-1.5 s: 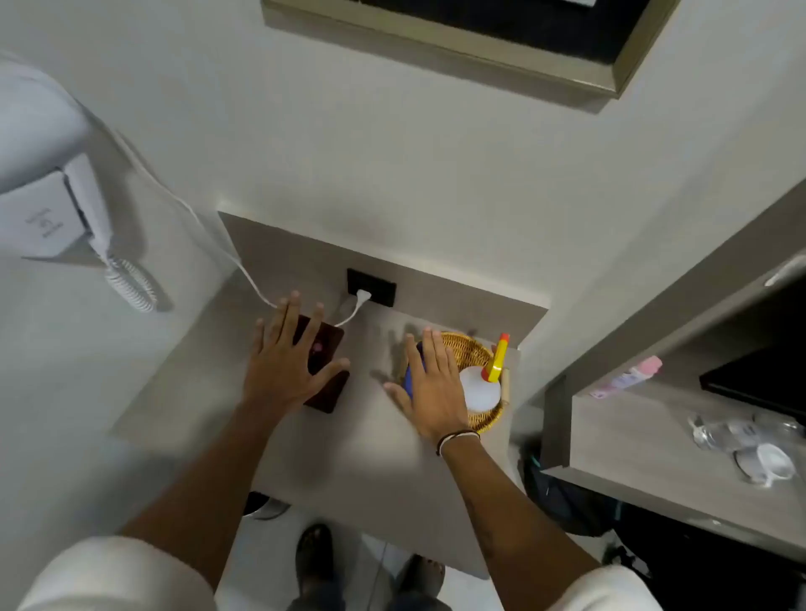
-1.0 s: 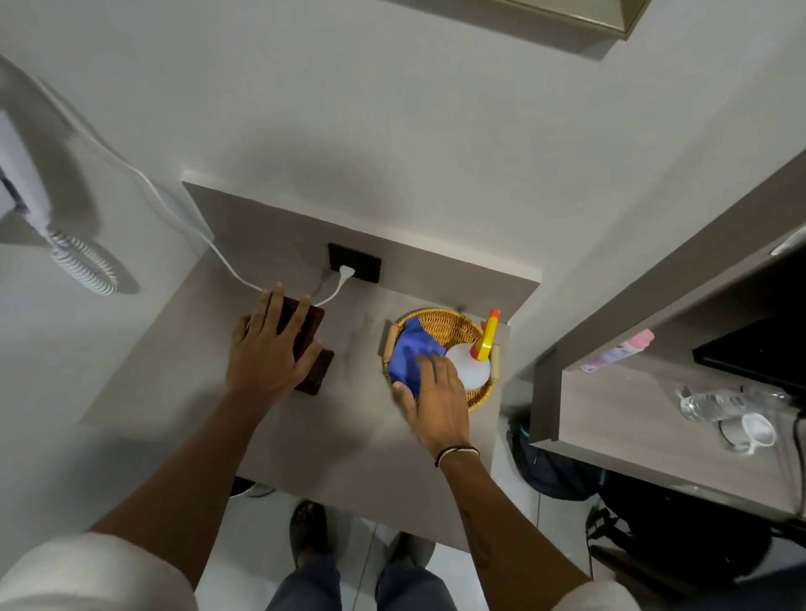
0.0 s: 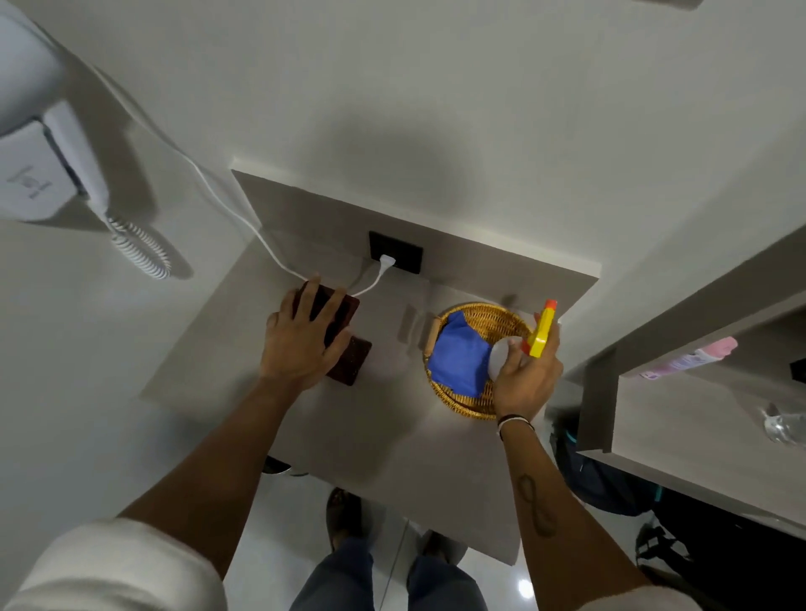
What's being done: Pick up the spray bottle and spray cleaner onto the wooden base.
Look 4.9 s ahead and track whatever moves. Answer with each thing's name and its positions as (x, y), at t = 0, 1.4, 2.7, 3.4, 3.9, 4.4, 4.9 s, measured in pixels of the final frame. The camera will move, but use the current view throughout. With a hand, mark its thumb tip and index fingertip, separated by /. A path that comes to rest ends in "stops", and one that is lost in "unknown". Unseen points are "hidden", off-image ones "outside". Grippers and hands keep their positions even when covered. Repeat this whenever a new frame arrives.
white spray bottle with yellow trigger: (518, 354) (390, 382) (380, 396) (402, 401) (405, 399) stops
dark red wooden base: (338, 336) (317, 328) (307, 345) (318, 342) (326, 336) (330, 330) (321, 337)
left hand: (347, 330)/(337, 294) (308, 304)/(302, 273) (311, 297)/(282, 280) (321, 300)/(280, 314) (348, 327)/(293, 299) (351, 307)/(324, 271) (329, 304)/(318, 294)
right hand: (526, 335)/(558, 315) (347, 337)/(346, 314) (336, 359)/(349, 366) (364, 359)/(372, 368) (365, 357)/(375, 365) (371, 368)/(376, 369) (366, 367)/(370, 369)

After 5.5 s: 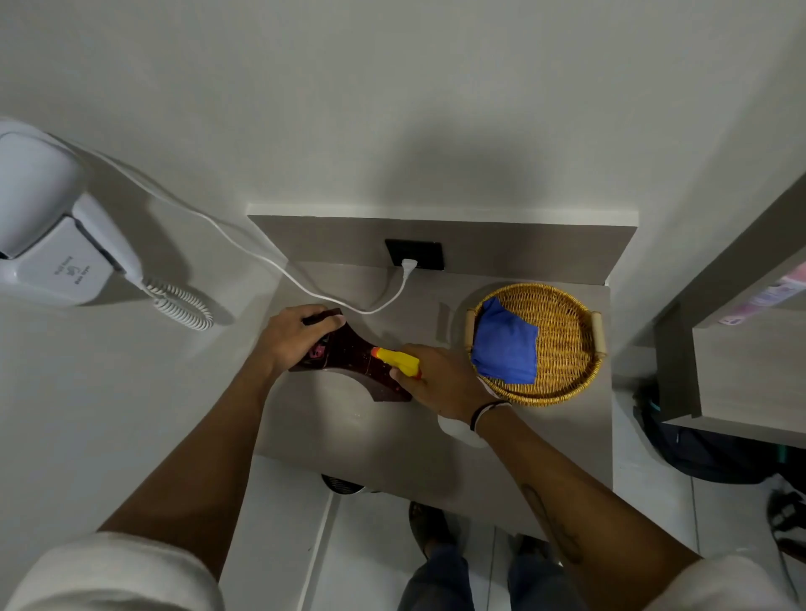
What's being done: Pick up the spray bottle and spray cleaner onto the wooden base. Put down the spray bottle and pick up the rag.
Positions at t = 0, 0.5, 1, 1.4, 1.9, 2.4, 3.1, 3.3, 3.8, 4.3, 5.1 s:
white spray bottle with yellow trigger: (445, 401) (458, 400) (453, 407) (443, 402) (440, 399) (544, 349) (560, 344) stops
dark red wooden base: (349, 354) (343, 351) (348, 361) (345, 356) (344, 354) (359, 354) stops
blue rag: (504, 343) (504, 343) (504, 343) (504, 343) (504, 343) (504, 343) (504, 343) (504, 343) (490, 333) (495, 329) (495, 321)
left hand: (343, 315)/(337, 313) (346, 308)/(319, 320) (358, 369)/(337, 305) (353, 338)/(333, 307) (345, 331)/(331, 311) (366, 332)/(334, 312) (388, 337)/(345, 311) (389, 337)/(345, 308) (384, 337)/(342, 306) (379, 336)/(336, 299) (379, 335)/(334, 295)
right hand: (394, 367)/(402, 371) (415, 362)/(423, 370) (407, 375)/(413, 378) (390, 376)/(395, 373) (387, 370)/(392, 363) (536, 290)/(536, 269) (549, 310)/(584, 294) (538, 348)/(596, 338) (482, 352)/(497, 309) (475, 360)/(492, 315) (489, 349)/(492, 314)

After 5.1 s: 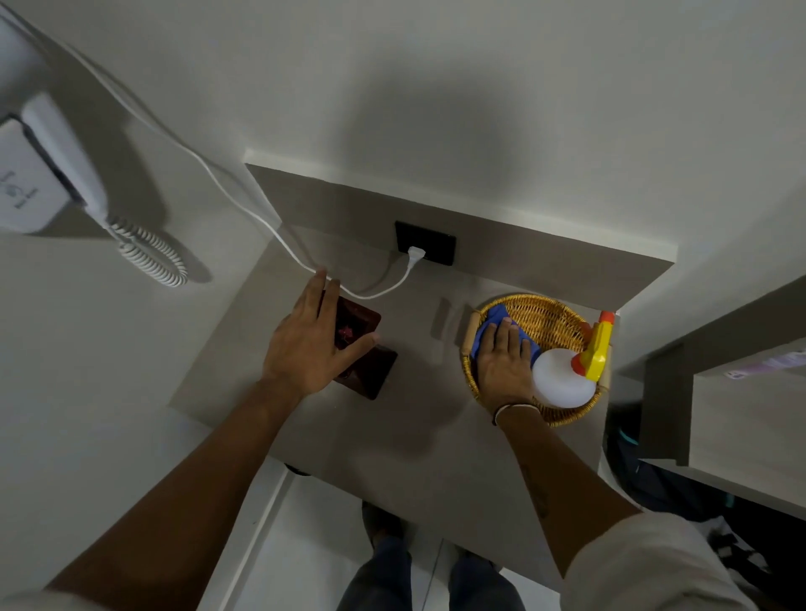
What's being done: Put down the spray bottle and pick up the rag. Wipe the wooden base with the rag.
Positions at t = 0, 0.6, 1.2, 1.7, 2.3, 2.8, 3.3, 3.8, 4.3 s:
dark red wooden base: (359, 349) (364, 353) (344, 339) (318, 328) (340, 329) (345, 326) (341, 321) (338, 321) (350, 324)
blue rag: (499, 333) (506, 319) (441, 334) (353, 327) (340, 329) (359, 339) (364, 339) (375, 339) (408, 341)
left hand: (378, 332)/(334, 275) (367, 352)/(363, 294) (320, 319)/(317, 272) (323, 357)/(309, 284) (332, 334)/(328, 292) (351, 354)/(338, 279) (341, 337)/(321, 278) (348, 341)/(319, 285) (359, 336)/(301, 285)
right hand: (487, 361)/(497, 324) (506, 334)/(520, 305) (443, 348)/(451, 316) (360, 347)/(362, 310) (341, 355)/(347, 311) (351, 368)/(368, 325) (360, 372)/(363, 327) (375, 367)/(375, 329) (413, 373)/(420, 337)

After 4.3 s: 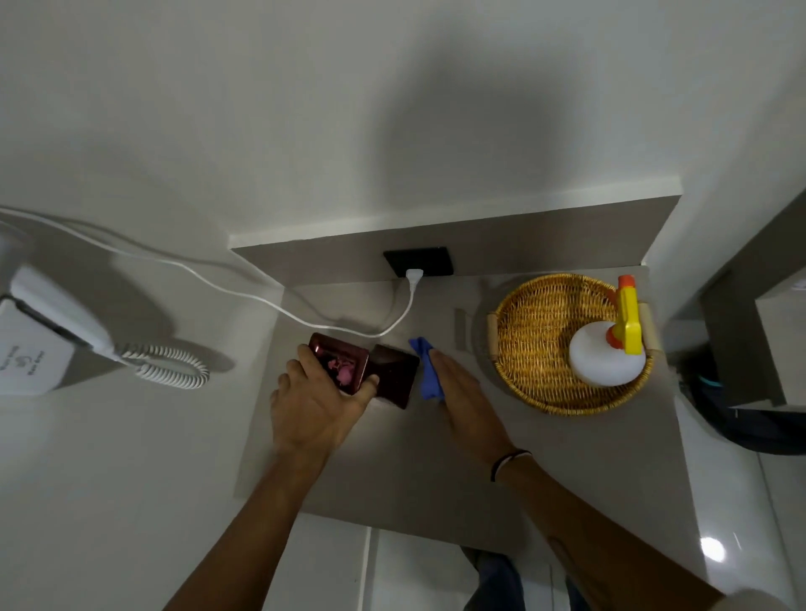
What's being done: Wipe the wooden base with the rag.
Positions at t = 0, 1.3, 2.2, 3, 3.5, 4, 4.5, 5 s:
dark red wooden base: (365, 370) (368, 378) (366, 373) (386, 375) (369, 378) (373, 384) (362, 384) (371, 381)
blue rag: (427, 369) (373, 381) (365, 374) (433, 377) (437, 379) (407, 376) (388, 388) (374, 380)
left hand: (378, 380)/(307, 349) (369, 390)/(334, 347) (364, 378)/(332, 343) (391, 378)/(349, 337) (382, 363)/(308, 341) (388, 423)/(353, 349) (380, 418)/(341, 350) (383, 415)/(347, 346)
right hand: (446, 397)/(440, 358) (386, 413)/(377, 359) (373, 408)/(366, 357) (448, 403)/(439, 362) (444, 408)/(448, 366) (416, 404)/(418, 356) (395, 411)/(392, 366) (377, 416)/(373, 360)

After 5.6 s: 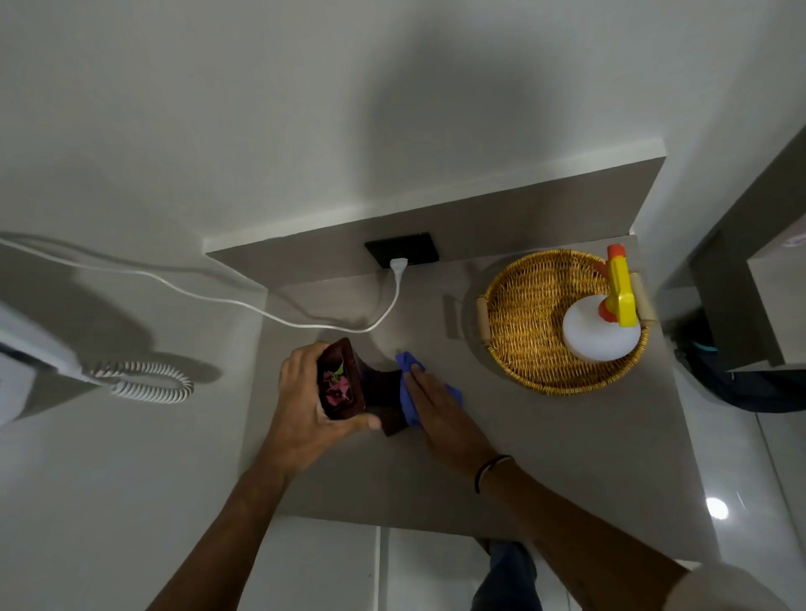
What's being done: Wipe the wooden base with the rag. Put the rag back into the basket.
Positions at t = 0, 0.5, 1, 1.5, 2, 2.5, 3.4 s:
blue rag: (417, 388) (426, 375) (426, 379) (367, 374) (372, 383) (399, 383) (495, 326)
left hand: (383, 418)/(333, 349) (389, 362)/(301, 345) (370, 435)/(352, 333) (366, 425)/(339, 330) (365, 437)/(344, 335) (371, 437)/(342, 336) (386, 429)/(349, 324)
right hand: (427, 409)/(415, 369) (437, 403)/(439, 360) (438, 408)/(441, 366) (383, 406)/(367, 358) (382, 419)/(374, 371) (408, 415)/(395, 369) (511, 367)/(498, 309)

